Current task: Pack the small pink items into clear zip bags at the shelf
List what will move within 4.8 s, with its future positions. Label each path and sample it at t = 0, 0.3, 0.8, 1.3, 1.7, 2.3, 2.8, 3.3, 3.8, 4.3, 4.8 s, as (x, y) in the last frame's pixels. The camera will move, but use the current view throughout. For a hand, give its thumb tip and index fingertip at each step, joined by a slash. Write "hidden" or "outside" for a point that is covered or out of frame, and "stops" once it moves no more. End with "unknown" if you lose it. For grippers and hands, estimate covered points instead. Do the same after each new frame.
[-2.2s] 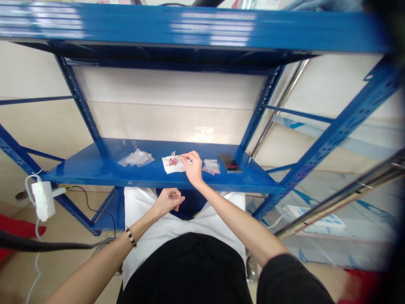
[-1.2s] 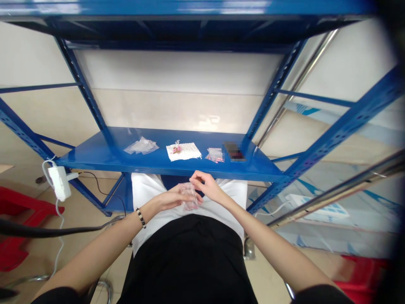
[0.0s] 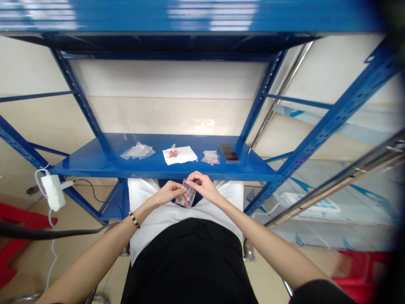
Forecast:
small clear zip bag: (186, 194) (189, 196) (189, 197) (189, 195) (186, 185) (181, 186) (182, 184) (182, 184) (186, 193) (184, 190) (182, 186)
left hand: (188, 189)/(190, 197) (189, 192)/(194, 199) (191, 196)/(193, 201) (190, 194)/(195, 199) (185, 182)/(191, 185) (179, 176)/(180, 179) (178, 174)/(179, 178) (178, 175)/(180, 180) (185, 182)/(186, 185) (185, 180)/(185, 183) (180, 176)/(181, 182)
right hand: (188, 181)/(188, 183) (190, 181)/(190, 184) (188, 183)/(188, 186) (188, 182)/(188, 184) (194, 173)/(191, 176) (189, 178)/(189, 181) (191, 176)/(191, 180) (191, 176)/(190, 180) (187, 180)/(186, 185) (188, 179)/(187, 183) (190, 177)/(191, 180)

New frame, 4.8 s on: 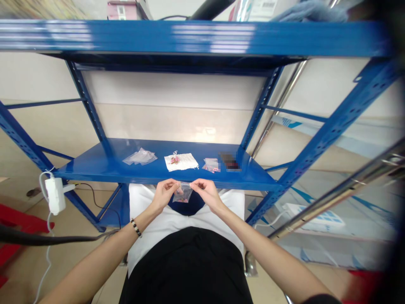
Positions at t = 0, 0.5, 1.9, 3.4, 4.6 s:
small clear zip bag: (183, 193) (186, 202) (216, 173) (211, 166) (211, 166)
small clear zip bag: hidden hidden hidden (151, 154) (186, 197)
left hand: (181, 183)/(182, 189) (185, 189)/(186, 192) (188, 191)/(183, 198) (178, 189)/(172, 197) (186, 194)/(184, 196)
right hand: (191, 184)/(191, 187) (187, 188)/(187, 194) (212, 160)/(213, 166) (151, 156)/(151, 155) (188, 197)/(187, 198)

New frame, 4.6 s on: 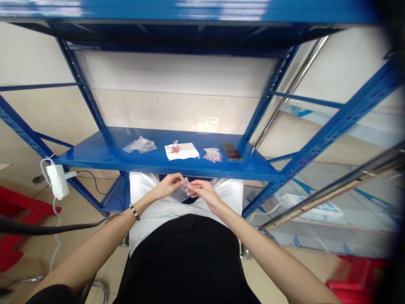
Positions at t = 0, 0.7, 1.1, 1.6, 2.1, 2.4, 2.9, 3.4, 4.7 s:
left hand: (186, 182)/(184, 185) (189, 185)/(185, 190) (182, 188)/(181, 189) (190, 192)/(193, 176) (185, 183)/(191, 178) (185, 188)/(187, 189) (181, 191)/(187, 185) (182, 192)/(188, 188) (185, 200)/(188, 198)
right hand: (188, 185)/(187, 186) (184, 190)/(190, 192) (191, 186)/(190, 186) (189, 182)/(194, 179) (193, 182)/(185, 183) (193, 189)/(180, 187) (190, 197)/(176, 192) (187, 201)/(177, 195) (183, 207)/(184, 210)

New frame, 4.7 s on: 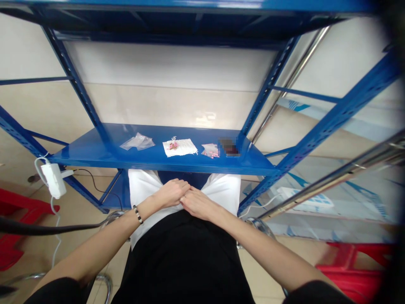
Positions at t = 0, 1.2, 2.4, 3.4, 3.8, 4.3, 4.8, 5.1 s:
small clear zip bag: hidden (164, 167) (171, 173) (175, 177) (181, 184) (181, 184) (165, 170) (166, 169)
small pink item: hidden hidden (180, 143) (177, 171) (184, 179) hidden hidden hidden
left hand: (184, 195)/(187, 192) (171, 165)/(165, 173) (182, 171)/(174, 176) (184, 175)/(178, 181) (188, 184)/(182, 188) (192, 184)/(185, 189) (176, 163)/(168, 170) (176, 164)/(169, 170)
right hand: (183, 202)/(184, 204) (196, 179)/(185, 174) (181, 143)/(179, 143) (179, 168)/(178, 169) (186, 177)/(185, 178) (185, 178)/(183, 181) (179, 146)/(178, 147) (176, 145)/(174, 146)

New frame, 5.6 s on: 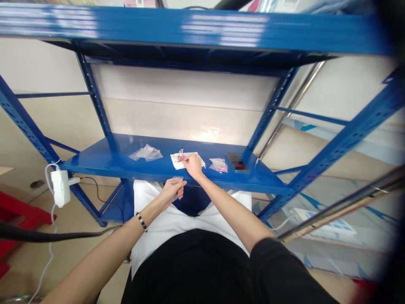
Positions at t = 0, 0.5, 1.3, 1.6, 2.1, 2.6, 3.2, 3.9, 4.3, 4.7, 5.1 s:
small clear zip bag: (178, 186) (183, 189) (186, 194) (181, 191) (178, 186) (179, 190) (181, 191) (182, 189) (180, 188) (180, 187) (188, 199)
small pink item: (182, 159) (185, 184) hidden hidden hidden hidden hidden hidden hidden hidden hidden
small pink item: hidden hidden hidden hidden hidden hidden hidden (186, 155) (186, 154) (190, 150) (195, 190)
left hand: (189, 181)/(181, 185) (192, 190)/(185, 195) (197, 194)/(189, 199) (191, 183)/(184, 191) (188, 178)/(181, 186) (190, 182)/(184, 190) (192, 186)/(185, 192) (193, 185)/(186, 192) (191, 184)/(184, 191) (191, 186)/(183, 192) (198, 200)/(192, 203)
right hand: (184, 159)/(183, 161) (186, 185)/(186, 185) (197, 184)/(194, 185) (196, 163)/(194, 162) (187, 155)/(184, 154) (186, 156)/(184, 155) (186, 156)/(184, 155) (189, 155)/(187, 156) (189, 155)/(187, 155) (192, 152)/(190, 151) (197, 190)/(196, 190)

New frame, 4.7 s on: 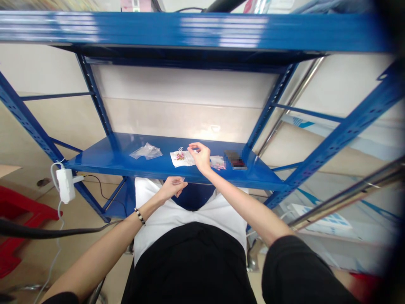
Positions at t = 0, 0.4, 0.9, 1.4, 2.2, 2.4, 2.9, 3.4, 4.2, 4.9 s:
small clear zip bag: (178, 184) (186, 194) (186, 198) (183, 191) (176, 183) (175, 184) (184, 196) (187, 199) (185, 197) (176, 185)
small pink item: (189, 149) (193, 186) (187, 192) hidden hidden hidden hidden hidden hidden hidden
small pink item: hidden hidden hidden hidden hidden (176, 153) (186, 193) hidden hidden hidden
left hand: (189, 183)/(181, 189) (195, 196)/(190, 199) (198, 203)/(192, 206) (193, 184)/(188, 189) (187, 179)/(180, 185) (186, 179)/(178, 185) (195, 199)/(186, 202) (198, 201)/(190, 207) (196, 189)/(195, 194) (186, 175)/(182, 183)
right hand: (190, 150)/(189, 149) (194, 186)/(194, 186) (189, 191)/(187, 192) (196, 163)/(192, 162) (176, 157)/(176, 158) (175, 154)/(175, 156) (187, 188)/(187, 190) (187, 193)/(187, 194) (195, 179)/(192, 178) (185, 153)/(183, 153)

